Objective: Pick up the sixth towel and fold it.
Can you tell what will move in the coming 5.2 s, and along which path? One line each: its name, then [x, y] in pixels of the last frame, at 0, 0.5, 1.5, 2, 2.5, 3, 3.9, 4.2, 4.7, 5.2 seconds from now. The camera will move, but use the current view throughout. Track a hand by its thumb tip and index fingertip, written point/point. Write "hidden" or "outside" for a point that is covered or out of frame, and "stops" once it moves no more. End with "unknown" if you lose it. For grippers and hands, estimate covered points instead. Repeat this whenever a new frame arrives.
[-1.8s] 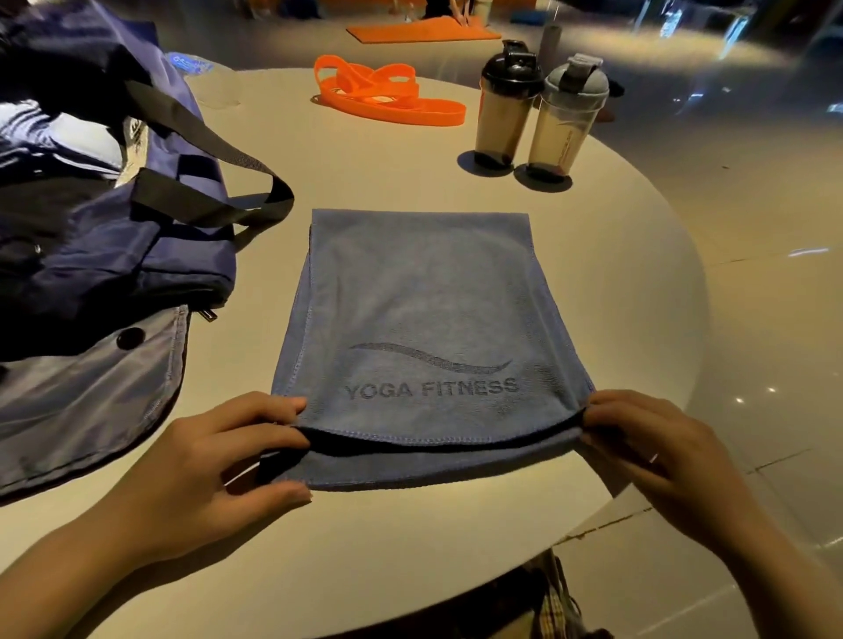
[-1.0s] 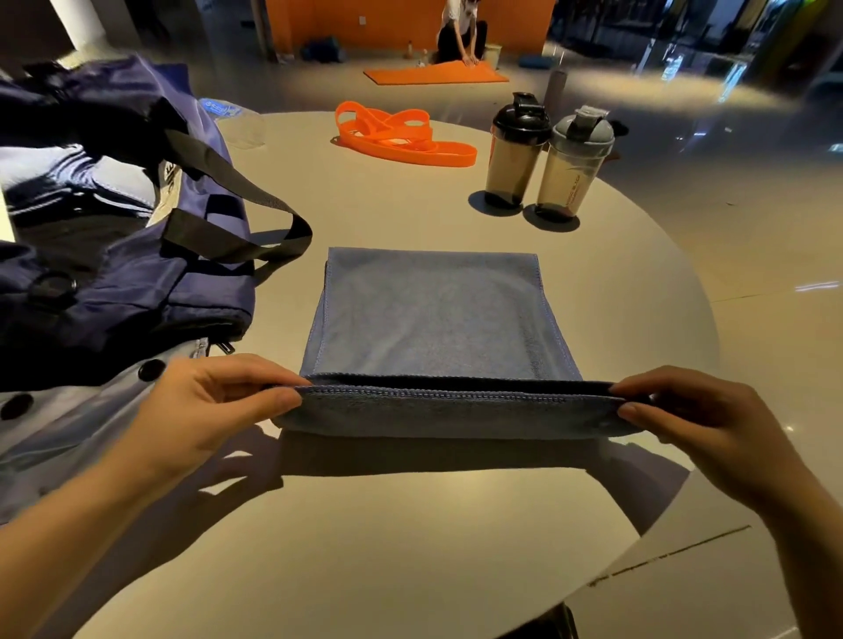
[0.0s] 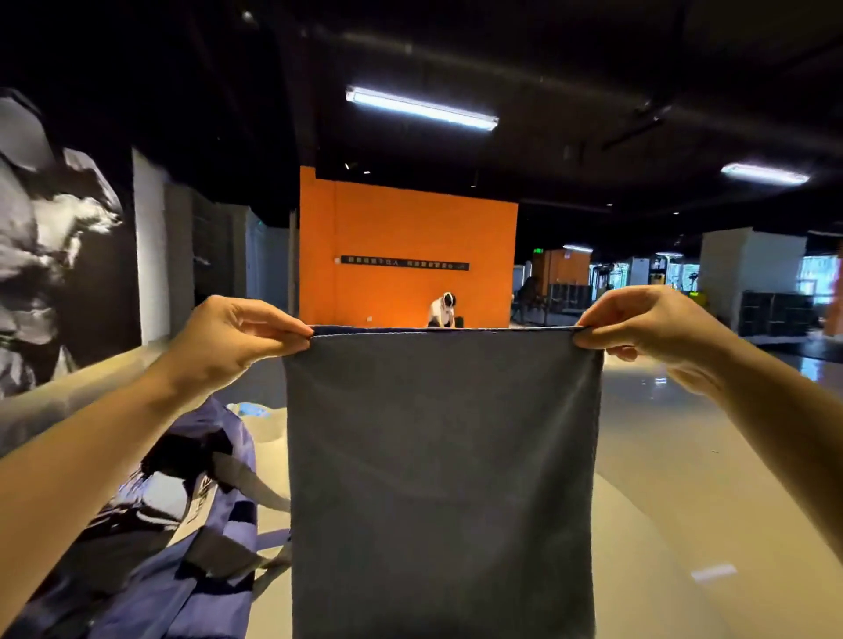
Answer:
blue-gray Yoga Fitness towel: [443, 481] [430, 466] [438, 637] outside outside outside outside outside outside outside
left hand: [302, 351]/[317, 322] [296, 325]/[297, 313] [334, 461]/[336, 458] outside outside [290, 570]/[305, 540] outside/[305, 634] outside/[448, 604] outside outside
right hand: [574, 338]/[577, 333] [560, 328]/[559, 322] [543, 467]/[546, 468] outside outside [625, 587]/[617, 549] outside [475, 633]/[464, 634] outside outside

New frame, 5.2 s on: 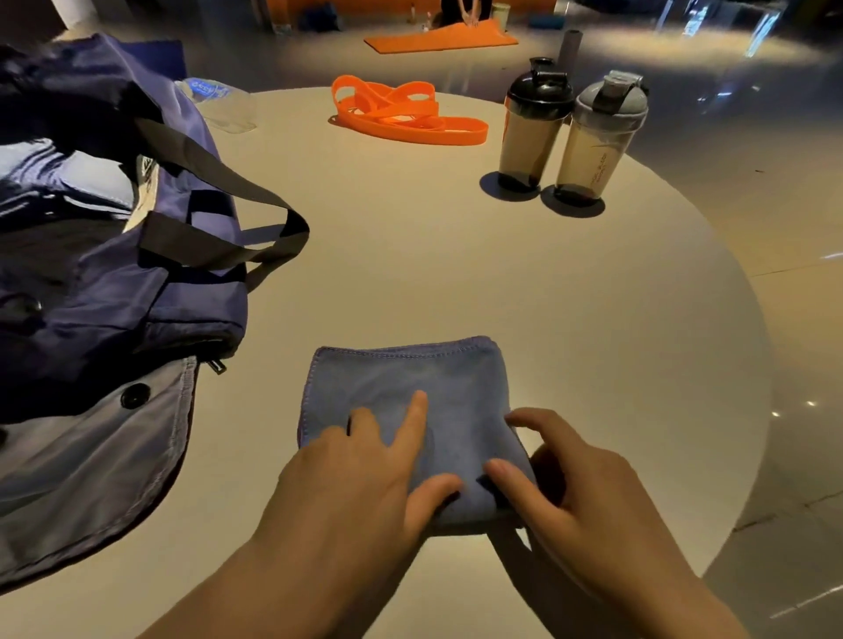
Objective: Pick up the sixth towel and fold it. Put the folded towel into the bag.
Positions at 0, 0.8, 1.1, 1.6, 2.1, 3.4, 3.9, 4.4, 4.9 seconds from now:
blue-gray Yoga Fitness towel: [428, 422] [491, 462] [483, 463] [405, 473] outside hidden hidden hidden hidden
navy duffel bag: [105, 231] [105, 231] [105, 231] [105, 231] [105, 231] [105, 231] [206, 375] [217, 365] [222, 355]
left hand: [484, 491]/[447, 367] [529, 496]/[500, 361] [513, 508]/[475, 342] [401, 498]/[351, 335] [190, 358]/[67, 230] outside outside outside outside
right hand: [487, 473]/[494, 431] [495, 441]/[531, 351] [500, 397]/[507, 326] [405, 443]/[430, 348] [184, 371]/[216, 205] [164, 409]/[105, 317] [160, 340]/[137, 204] [241, 205]/[129, 107] [234, 185]/[194, 194]

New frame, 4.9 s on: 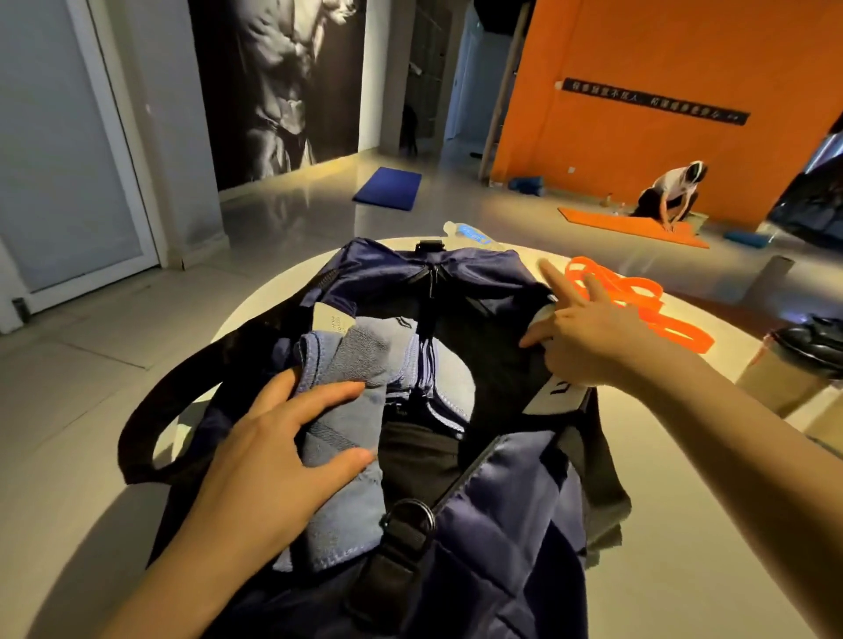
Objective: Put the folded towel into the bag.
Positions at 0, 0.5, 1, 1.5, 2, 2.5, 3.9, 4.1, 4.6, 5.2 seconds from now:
blue-gray Yoga Fitness towel: [345, 437] [364, 399] [509, 354] [547, 334] [547, 334] [547, 334] hidden hidden hidden hidden
navy duffel bag: [408, 441] [407, 442] [391, 428] [378, 435] [370, 431] [382, 432] [379, 416] [373, 413] [373, 432] [377, 351]
left hand: [376, 457]/[376, 384] [372, 426]/[372, 352] [500, 330]/[475, 325] [446, 350]/[456, 313] [479, 390]/[471, 365] [511, 354]/[505, 312] [504, 400]/[485, 379] [494, 405]/[492, 371] [442, 523]/[439, 462] [503, 417]/[503, 394]
right hand: [546, 347]/[508, 339] [555, 355]/[531, 305] [559, 337]/[537, 283] [559, 340]/[539, 284] [585, 311]/[550, 260] [592, 315]/[551, 282] [577, 362]/[573, 287] [542, 367]/[553, 297] [506, 525]/[558, 443] [584, 436]/[620, 403]

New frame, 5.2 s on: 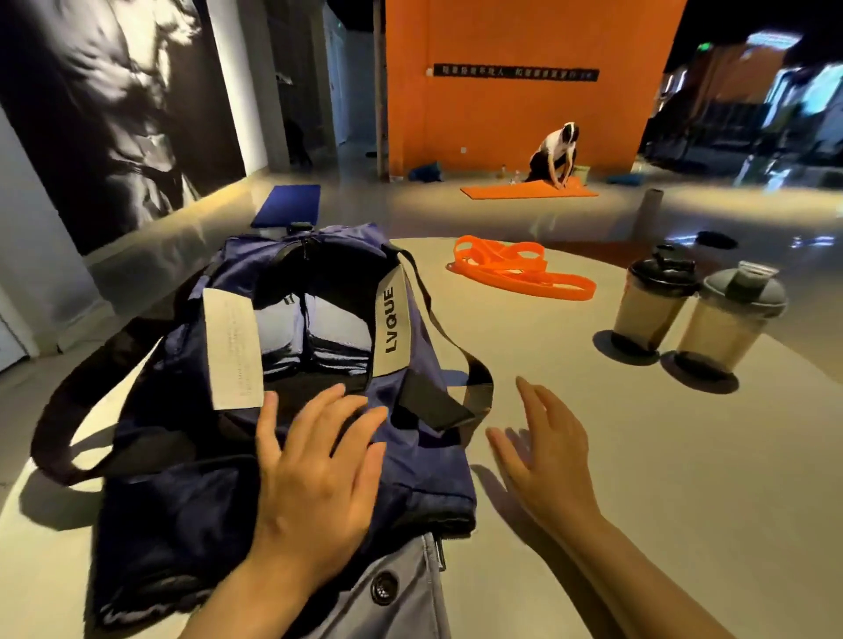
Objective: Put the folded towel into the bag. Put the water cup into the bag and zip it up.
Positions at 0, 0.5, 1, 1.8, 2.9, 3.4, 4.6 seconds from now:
navy duffel bag: [290, 389] [290, 389] [290, 389] [302, 382] [333, 380] [355, 376] [384, 360]
shaker cup with gray lid: [726, 325] [726, 325] [733, 326] [565, 500] [490, 525] hidden hidden
left hand: [375, 440]/[379, 412] [627, 476]/[616, 446] [637, 479]/[624, 437] [373, 539]/[355, 481] [402, 296]/[391, 271] [520, 321]/[480, 321] [568, 376]/[572, 327]
right hand: [480, 425]/[512, 379] [690, 354]/[778, 350] [704, 374]/[755, 360] [551, 604]/[580, 503] [457, 593]/[513, 473] [515, 490]/[499, 451] [654, 282]/[700, 242]

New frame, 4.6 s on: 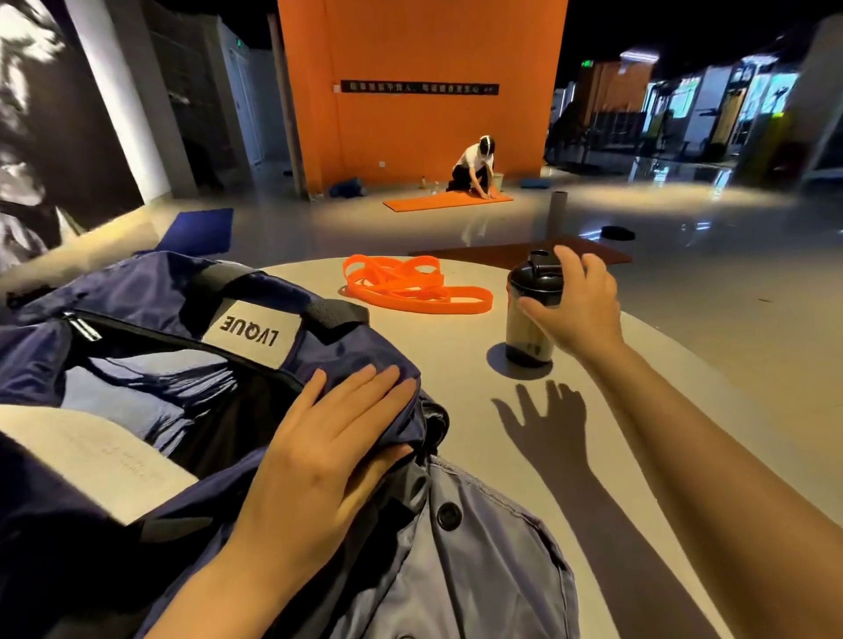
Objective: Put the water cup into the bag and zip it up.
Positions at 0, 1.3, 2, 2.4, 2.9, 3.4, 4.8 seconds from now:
navy duffel bag: [211, 435] outside outside outside hidden hidden hidden
shaker cup with black lid: [533, 312] outside [468, 577] [450, 633] [370, 630] hidden hidden
left hand: [401, 441]/[406, 374] outside [292, 553]/[280, 540] [283, 577]/[283, 557] [239, 597]/[240, 582] outside outside

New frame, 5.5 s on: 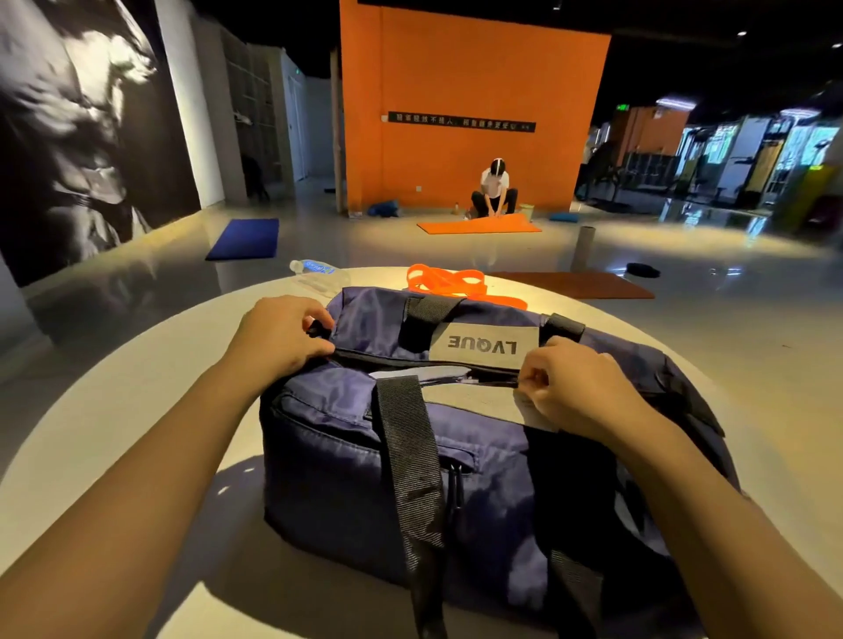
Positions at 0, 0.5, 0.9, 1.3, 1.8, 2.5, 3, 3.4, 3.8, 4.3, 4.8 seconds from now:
navy duffel bag: [481, 448] [482, 435] [468, 431] [472, 433] [476, 438] [426, 425] [391, 438] [381, 443] [385, 439] [366, 413] [323, 409]
left hand: [332, 347]/[333, 326] [308, 323]/[303, 315] [308, 326]/[303, 316] [306, 326]/[301, 317] [300, 328]/[293, 315] [230, 298]/[231, 291] [365, 386]/[367, 349] [441, 411]/[429, 359] [425, 438]/[394, 428] [340, 343]/[345, 366] [408, 437]/[404, 414]
right hand: [517, 378]/[513, 379] [327, 337]/[355, 332] [322, 336]/[337, 345] [328, 336]/[340, 342] [337, 343]/[343, 351] [407, 303]/[404, 308] [445, 318]/[447, 312] [507, 333]/[513, 316] [517, 323]/[521, 313] [476, 370]/[490, 356] [464, 472]/[444, 437]

